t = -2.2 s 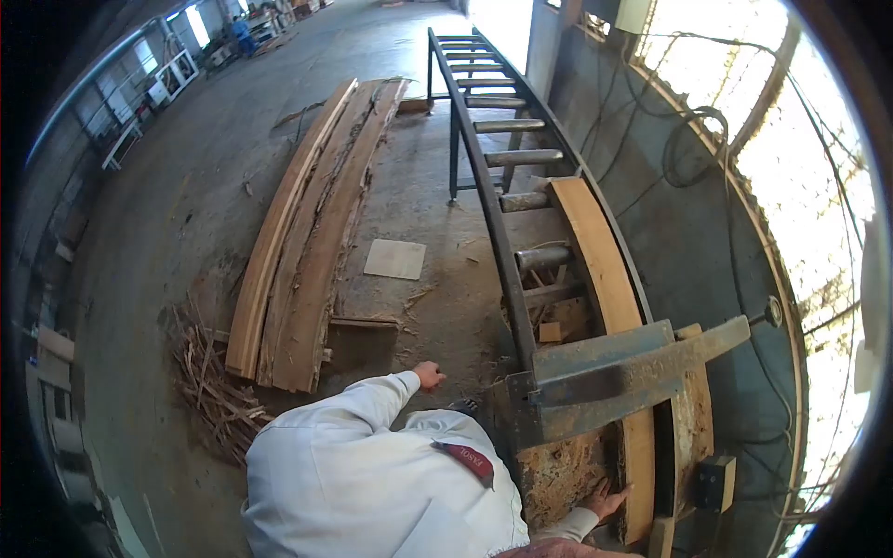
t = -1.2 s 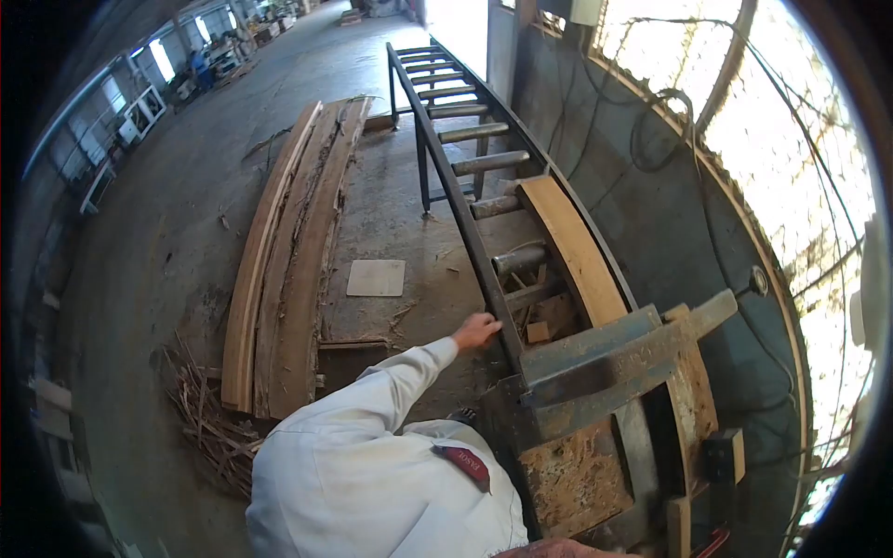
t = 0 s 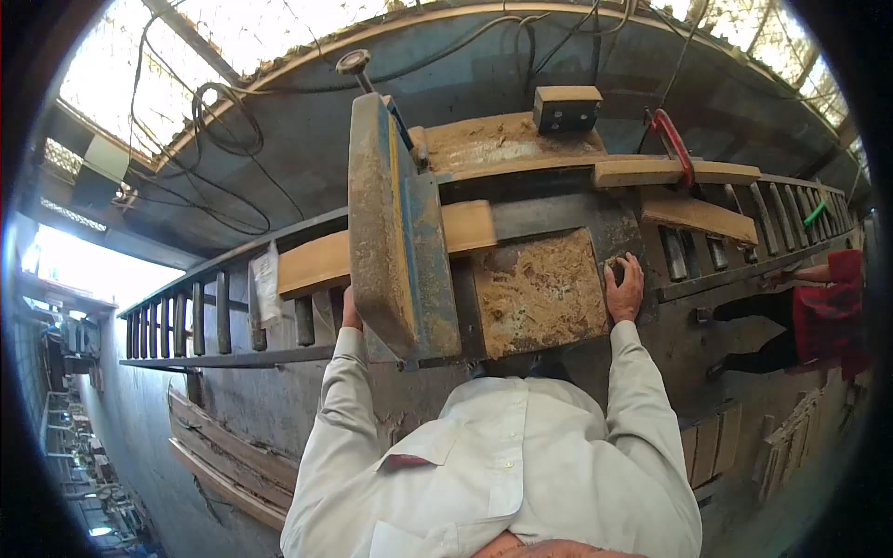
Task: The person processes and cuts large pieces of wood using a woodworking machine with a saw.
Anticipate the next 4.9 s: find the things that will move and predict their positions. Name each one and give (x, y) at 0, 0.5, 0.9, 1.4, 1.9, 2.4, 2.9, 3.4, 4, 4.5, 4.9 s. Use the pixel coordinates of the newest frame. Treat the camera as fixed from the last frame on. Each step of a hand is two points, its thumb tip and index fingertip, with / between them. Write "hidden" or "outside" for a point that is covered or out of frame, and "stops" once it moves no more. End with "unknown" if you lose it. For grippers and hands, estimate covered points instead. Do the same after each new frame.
light brown wooden board: (449, 229) (464, 238) (494, 231) (537, 223) (535, 221) (532, 223) (525, 223) (521, 219) (525, 221) stops
wood end piece with plastic label: (271, 280) (297, 275) (322, 253) hidden hidden hidden (390, 281) (390, 281) (390, 281) (383, 244) (378, 251)
left hand: (357, 272)/(362, 270) (301, 290)/(305, 294) (342, 280)/(340, 274) (363, 308)/(363, 302) (361, 307)/(362, 302) (303, 369)/(310, 365) (431, 423)/(434, 430) (408, 403)/(411, 406) (323, 327)/(329, 325) (374, 278)/(385, 281) (375, 299)/(375, 289)
right hand: (610, 268)/(622, 259) (607, 266)/(618, 257) (605, 260)/(623, 248) (611, 231)/(633, 227) (609, 228)/(634, 225) (610, 231)/(620, 225) (607, 222)/(624, 228) stops

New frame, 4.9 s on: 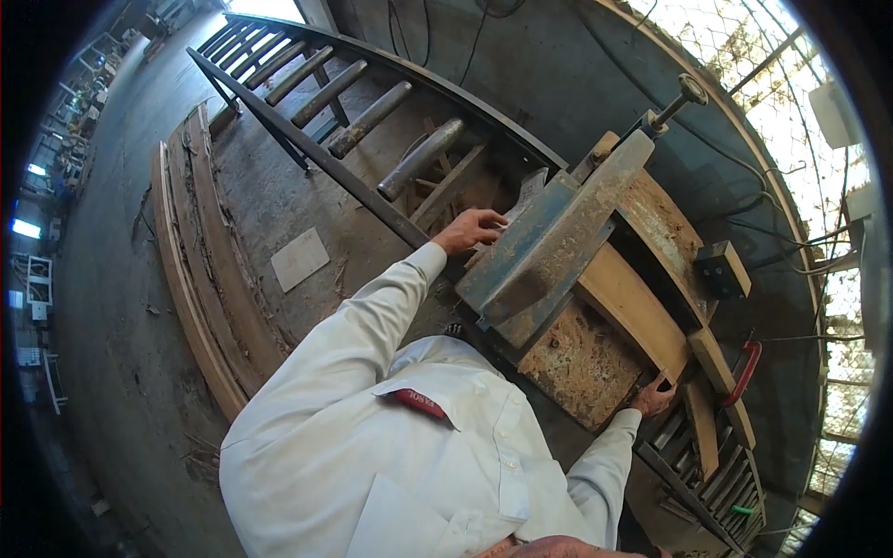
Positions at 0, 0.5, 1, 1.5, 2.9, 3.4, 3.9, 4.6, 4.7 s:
light brown wooden board: (632, 307) (634, 308) (634, 310) (637, 313) (635, 353) (715, 466) hidden hidden hidden
wood end piece with plastic label: (525, 198) (494, 196) (475, 218) (485, 200) hidden hidden hidden hidden hidden
left hand: (498, 236)/(504, 228) (456, 199)/(456, 202) (455, 215)/(455, 220) (479, 169)/(477, 170) (463, 341)/(456, 337) (438, 360)/(427, 356) (425, 407)/(417, 407) (376, 448)/(380, 452) (365, 452)/(371, 455)
right hand: (665, 370)/(675, 384) (665, 370)/(676, 384) (666, 371)/(675, 383) (667, 370)/(676, 384) (638, 374)/(630, 373) (697, 463)/(703, 457) (609, 414)/(606, 405) (506, 439)/(512, 431) (499, 438)/(505, 432)

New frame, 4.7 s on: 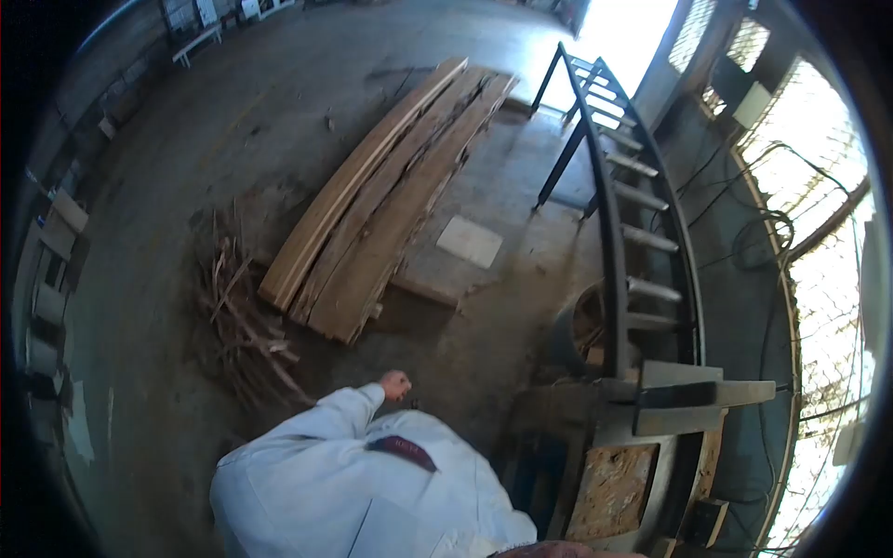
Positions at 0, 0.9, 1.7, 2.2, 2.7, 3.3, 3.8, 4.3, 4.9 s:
long wide bark-edged wood slab: (400, 209) (400, 209) (400, 209) (400, 209) (400, 209) (376, 262) (379, 254) (396, 229) (394, 183)
left hand: (409, 385)/(405, 392) (344, 393)/(342, 400) (317, 330)/(317, 334) (298, 359)/(298, 363) (303, 340)/(301, 345) (317, 321)/(318, 334) (319, 320)/(322, 332) (325, 316)/(332, 324) (308, 296)/(319, 303)
right hand: (493, 483)/(496, 484) (480, 362)/(486, 370) (469, 296)/(470, 303) (396, 322)/(398, 327) (379, 371)/(397, 369) (386, 352)/(411, 341) (390, 346)/(410, 336) (384, 338)/(380, 346) (375, 312)/(372, 317)

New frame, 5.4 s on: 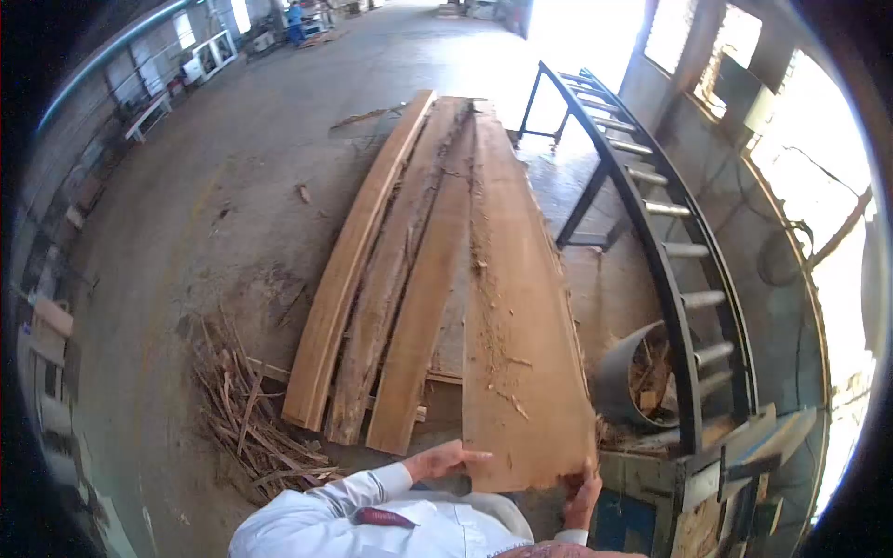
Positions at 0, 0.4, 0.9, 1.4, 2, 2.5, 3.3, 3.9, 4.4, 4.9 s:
long wide bark-edged wood slab: (513, 258) (501, 311) (532, 261) (610, 234) (624, 234) (606, 194) (572, 151) (561, 154) (556, 137) (565, 129)
left hand: (487, 458)/(495, 453) (486, 476)/(491, 481) (546, 431)/(570, 434) (583, 259)/(594, 264) (618, 274)/(618, 286) (589, 217)/(589, 226) (591, 211)/(587, 229) (523, 148)/(522, 163) (529, 132)/(533, 143) (542, 105)/(548, 115)
right hand: (589, 461)/(581, 460) (618, 474)/(612, 469) (664, 403)/(678, 389) (745, 389)/(762, 384) (759, 390)/(767, 394) (764, 341)/(768, 348) (660, 199)/(667, 208) (664, 204)/(666, 214) (662, 200)/(663, 211) (667, 218)/(665, 230)

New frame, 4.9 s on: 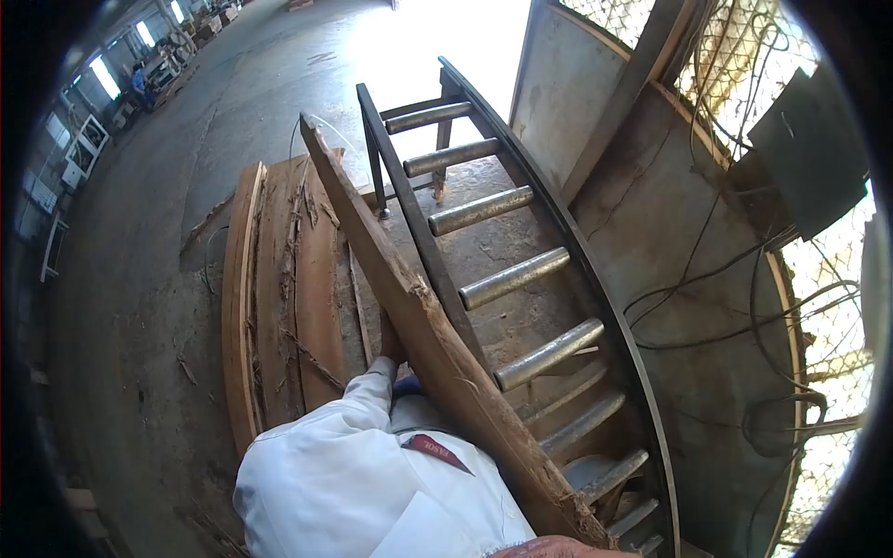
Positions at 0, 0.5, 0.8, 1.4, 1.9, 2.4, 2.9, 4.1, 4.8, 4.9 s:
long wide bark-edged wood slab: (446, 363) (462, 327) (476, 327) (497, 307) (495, 283) (486, 265) (489, 263) (555, 438) (577, 538) (575, 549)
left hand: (377, 312)/(404, 303) (385, 266)/(407, 266) (406, 260)/(414, 269) (438, 266)/(416, 268) (452, 285)/(422, 287) (437, 284)/(418, 286) (465, 259)/(458, 238) (480, 274)/(479, 253) (517, 482)/(537, 460) (525, 515)/(546, 498)
right hand: (647, 509)/(639, 519) (649, 525)/(637, 536) (660, 527)/(646, 537) (647, 485)/(636, 497) (601, 408)/(601, 417) (568, 391)/(576, 396) (551, 422)/(566, 425) (530, 462)/(545, 470) outside outside

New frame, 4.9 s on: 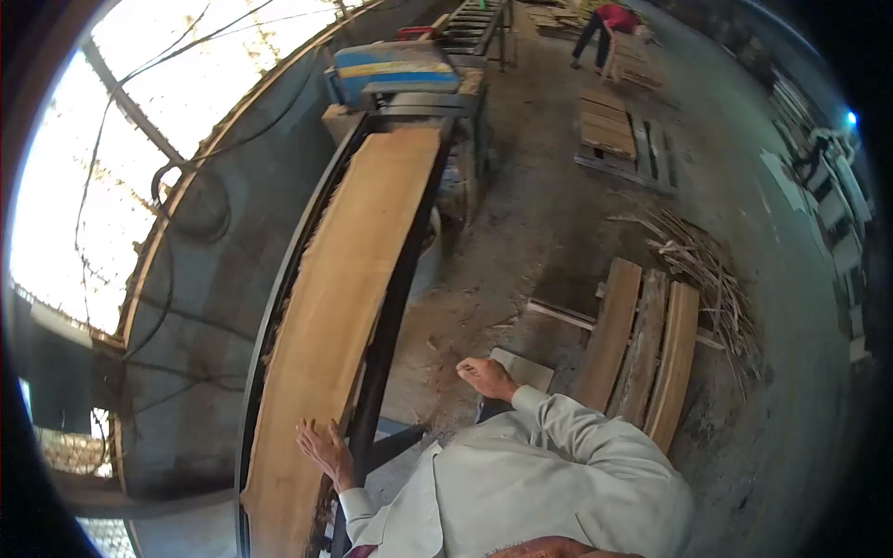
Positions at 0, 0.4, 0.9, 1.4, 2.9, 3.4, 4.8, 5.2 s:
long wide bark-edged wood slab: (321, 349) (357, 267) (346, 288) (350, 236) (362, 187) (353, 198) (321, 283) (324, 264)
left hand: (330, 424)/(311, 423) (355, 356)/(331, 355) (351, 346)/(329, 344) (341, 344)/(323, 341) (371, 236)/(378, 243) (379, 216)/(388, 222) (372, 233)/(385, 237) (376, 238)/(389, 246)
right hand: (462, 372)/(462, 367) (545, 335)/(546, 331) (502, 278)/(499, 282) (429, 167)/(428, 176) (430, 120)/(430, 129) (433, 114)/(433, 122) (418, 129)/(421, 136) (418, 121)/(420, 129)

